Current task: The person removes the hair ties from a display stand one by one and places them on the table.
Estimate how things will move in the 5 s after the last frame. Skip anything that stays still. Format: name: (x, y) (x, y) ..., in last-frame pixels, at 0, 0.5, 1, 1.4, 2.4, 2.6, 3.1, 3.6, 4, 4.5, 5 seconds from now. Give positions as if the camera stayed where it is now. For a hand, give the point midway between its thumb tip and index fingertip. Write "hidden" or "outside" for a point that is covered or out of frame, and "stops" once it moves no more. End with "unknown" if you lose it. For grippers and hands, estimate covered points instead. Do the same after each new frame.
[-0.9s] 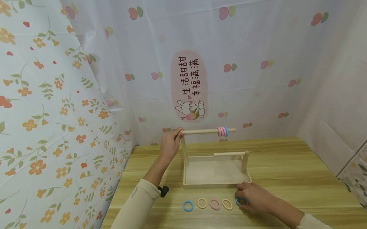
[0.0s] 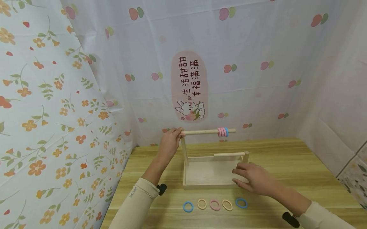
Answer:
blue hair tie: (227, 132) (227, 132) (227, 132) (227, 132) (227, 132) (228, 132) (233, 131) (237, 132) (239, 134) (240, 138) (241, 144)
right hand: (233, 178) (238, 151) (240, 140) (235, 135) (228, 133) (228, 132) (233, 132) (239, 132) (241, 135) (242, 139) (242, 145)

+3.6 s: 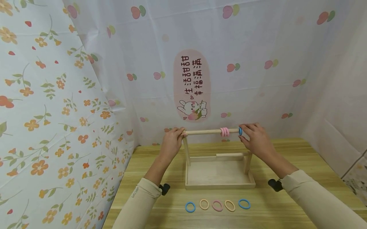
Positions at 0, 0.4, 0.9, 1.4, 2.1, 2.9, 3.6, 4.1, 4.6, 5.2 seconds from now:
blue hair tie: (240, 132) (242, 134) (243, 138) (244, 145) (246, 159) (247, 176) (250, 188) (253, 196) (254, 199) (256, 201)
right hand: (242, 132) (244, 135) (245, 140) (245, 146) (247, 161) (245, 177) (250, 191) (252, 198) (255, 204) (256, 205)

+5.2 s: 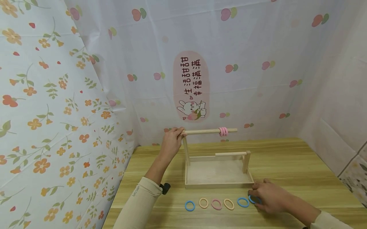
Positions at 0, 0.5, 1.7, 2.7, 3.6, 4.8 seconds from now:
pink hair tie: (227, 132) (227, 132) (227, 132) (227, 132) (227, 132) (243, 133)
right hand: (255, 203) (253, 202) (246, 159) (236, 135) (227, 131) (243, 135)

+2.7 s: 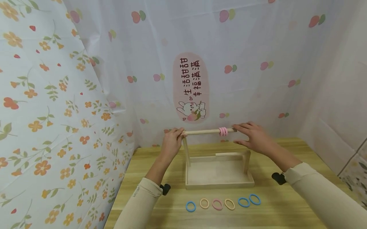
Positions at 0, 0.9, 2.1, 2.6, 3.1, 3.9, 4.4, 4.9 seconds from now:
pink hair tie: (227, 132) (226, 132) (243, 133) (246, 143) (247, 156) (241, 181) (232, 190) (226, 201)
right hand: (236, 135) (227, 131) (243, 134) (247, 145) (247, 157) (237, 181) (231, 192) (225, 202)

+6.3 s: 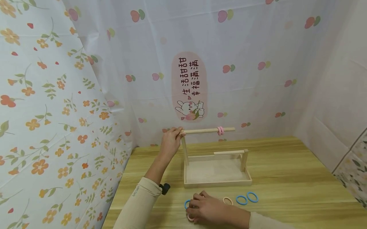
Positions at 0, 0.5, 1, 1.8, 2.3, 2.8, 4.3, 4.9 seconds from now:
right hand: (191, 218) (187, 221) (186, 220) (208, 174) (224, 152) (235, 141) (223, 131) (227, 130)

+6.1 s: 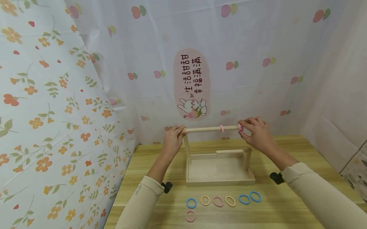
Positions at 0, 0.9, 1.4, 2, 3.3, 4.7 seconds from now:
pink hair tie: (240, 128) (241, 139) (235, 151) (224, 168) (210, 208) (203, 217)
right hand: (241, 128) (241, 139) (234, 151) (222, 171) (209, 210) (204, 222)

